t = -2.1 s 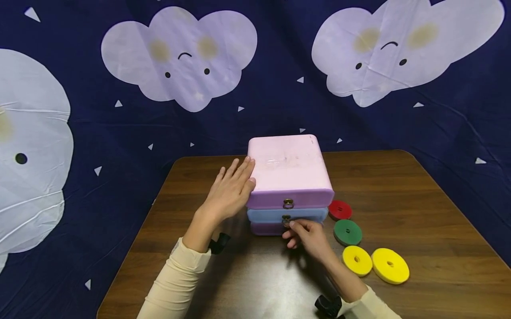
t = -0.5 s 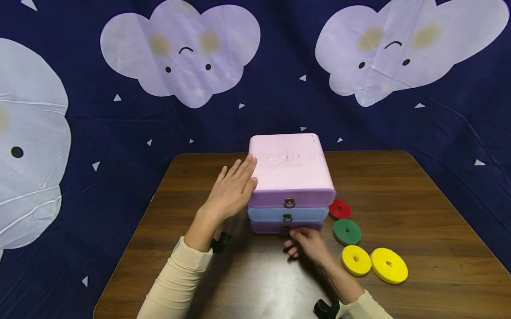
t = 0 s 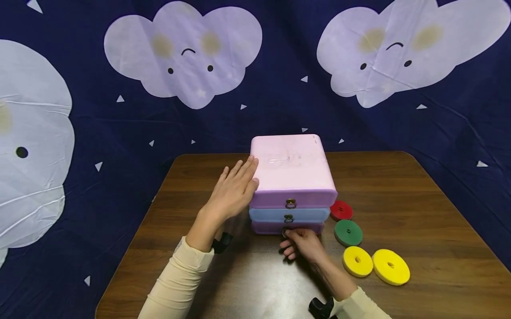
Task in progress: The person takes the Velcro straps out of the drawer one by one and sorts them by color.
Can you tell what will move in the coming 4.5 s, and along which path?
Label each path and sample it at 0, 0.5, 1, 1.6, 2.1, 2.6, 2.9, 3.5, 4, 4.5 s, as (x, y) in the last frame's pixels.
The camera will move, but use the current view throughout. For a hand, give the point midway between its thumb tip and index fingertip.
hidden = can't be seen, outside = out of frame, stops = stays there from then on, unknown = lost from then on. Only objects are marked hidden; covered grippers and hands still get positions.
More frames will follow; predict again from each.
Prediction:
purple plastic drawer: (287, 228) (288, 227) (287, 230) (288, 235) (290, 239) (290, 243) (290, 245) (290, 249) (291, 252) (292, 256)
right hand: (285, 235) (281, 236) (281, 240) (283, 250) (284, 258) (284, 267) (285, 272) (286, 280) (287, 285) (288, 296)

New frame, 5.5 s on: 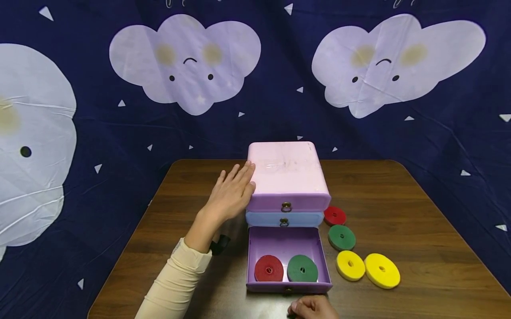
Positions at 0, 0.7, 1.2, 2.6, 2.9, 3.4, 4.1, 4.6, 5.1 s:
right hand: (291, 312) (312, 295) (318, 271) (308, 260) (308, 260) (308, 263) (307, 268) (303, 272) (302, 273)

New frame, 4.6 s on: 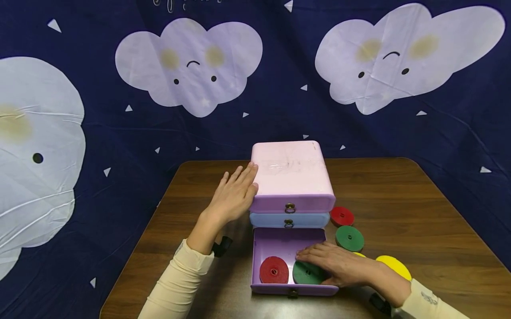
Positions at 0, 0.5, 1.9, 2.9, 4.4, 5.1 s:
green Velcro strap roll: (308, 271) (309, 271) (310, 270) (313, 261) (328, 249) (343, 243)
right hand: (307, 274) (307, 275) (308, 273) (313, 262) (330, 251) (344, 245)

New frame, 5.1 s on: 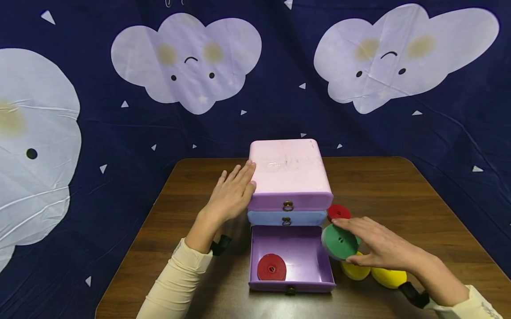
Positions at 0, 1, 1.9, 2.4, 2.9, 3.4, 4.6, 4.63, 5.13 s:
green Velcro strap roll: (340, 241) (361, 233) (373, 231) stops
right hand: (341, 242) (364, 235) (374, 232) (376, 233) (376, 234) (374, 235) (371, 229) (370, 229) (349, 236)

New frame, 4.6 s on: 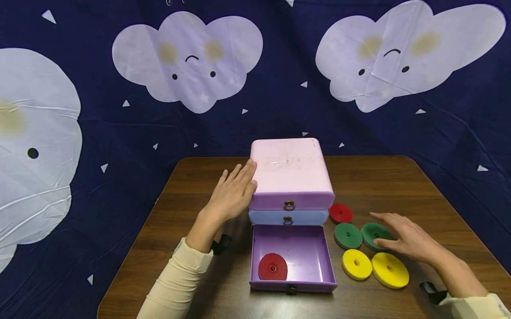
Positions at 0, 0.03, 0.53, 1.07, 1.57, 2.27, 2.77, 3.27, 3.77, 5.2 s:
red Velcro strap roll: (273, 268) (273, 268) (273, 268) (273, 268) (273, 268) (273, 268) (273, 268) (273, 268) (272, 267) (283, 262)
right hand: (373, 229) (372, 229) (351, 236) (331, 243) (311, 248) (290, 254) (282, 260) (278, 267) (275, 270) (284, 264)

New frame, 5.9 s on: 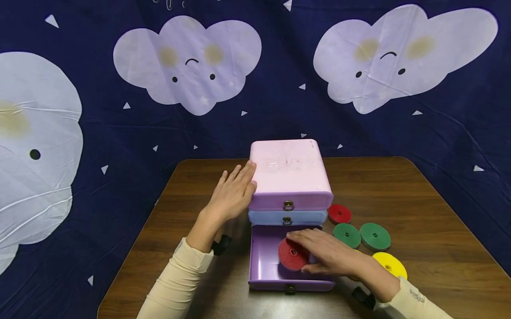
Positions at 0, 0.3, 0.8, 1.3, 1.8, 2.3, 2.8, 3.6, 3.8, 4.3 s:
red Velcro strap roll: (294, 253) (300, 251) (313, 245) (333, 233) (352, 216) (360, 209) (364, 207) (365, 210) stops
right hand: (295, 255) (300, 252) (315, 247) (335, 236) (356, 218) (364, 211) stops

